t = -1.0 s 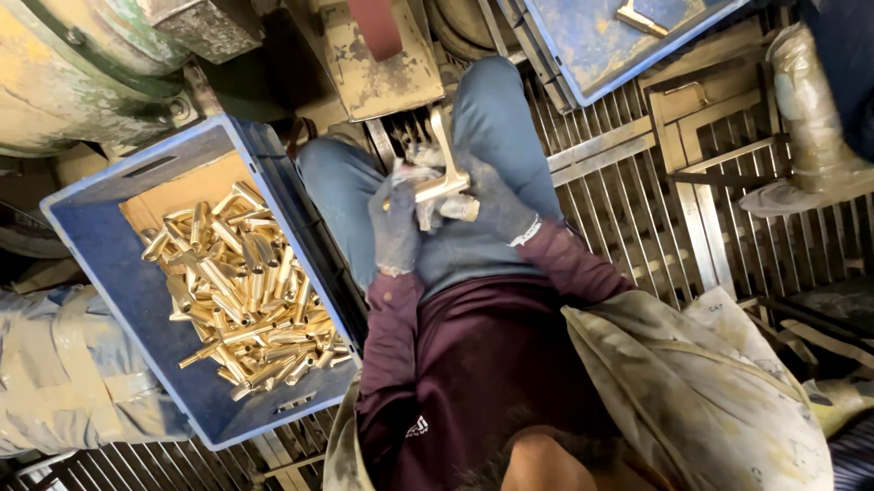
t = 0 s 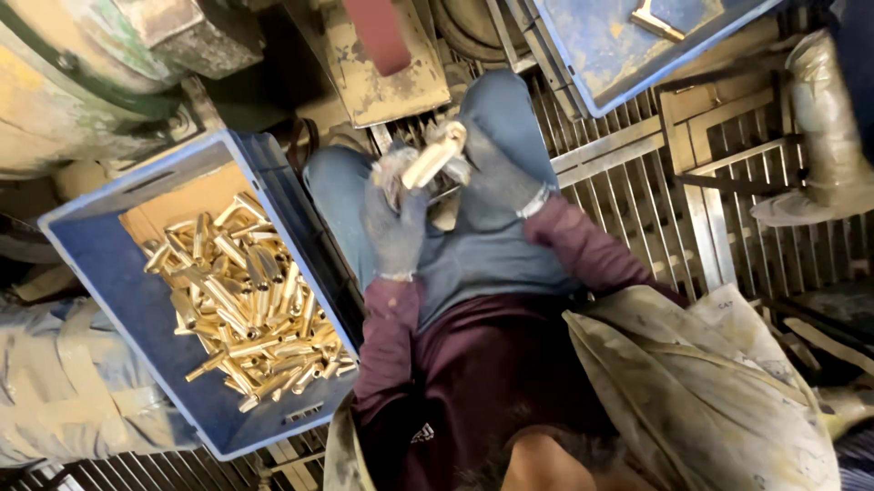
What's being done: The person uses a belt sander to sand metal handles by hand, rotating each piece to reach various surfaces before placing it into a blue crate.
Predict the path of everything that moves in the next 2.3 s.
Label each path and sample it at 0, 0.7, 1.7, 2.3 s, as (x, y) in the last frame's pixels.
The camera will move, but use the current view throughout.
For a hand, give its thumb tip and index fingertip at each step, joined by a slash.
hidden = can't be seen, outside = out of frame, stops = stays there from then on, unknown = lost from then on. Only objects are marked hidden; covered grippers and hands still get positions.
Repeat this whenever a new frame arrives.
brass metal handle: (433, 160) (397, 80) (408, 79) (425, 126)
left hand: (413, 180)/(397, 153) (384, 97)/(367, 82) (366, 85)/(383, 88) (380, 126)/(395, 117)
right hand: (441, 160)/(434, 133) (408, 98)/(403, 69) (415, 103)/(414, 85) (428, 149)/(422, 152)

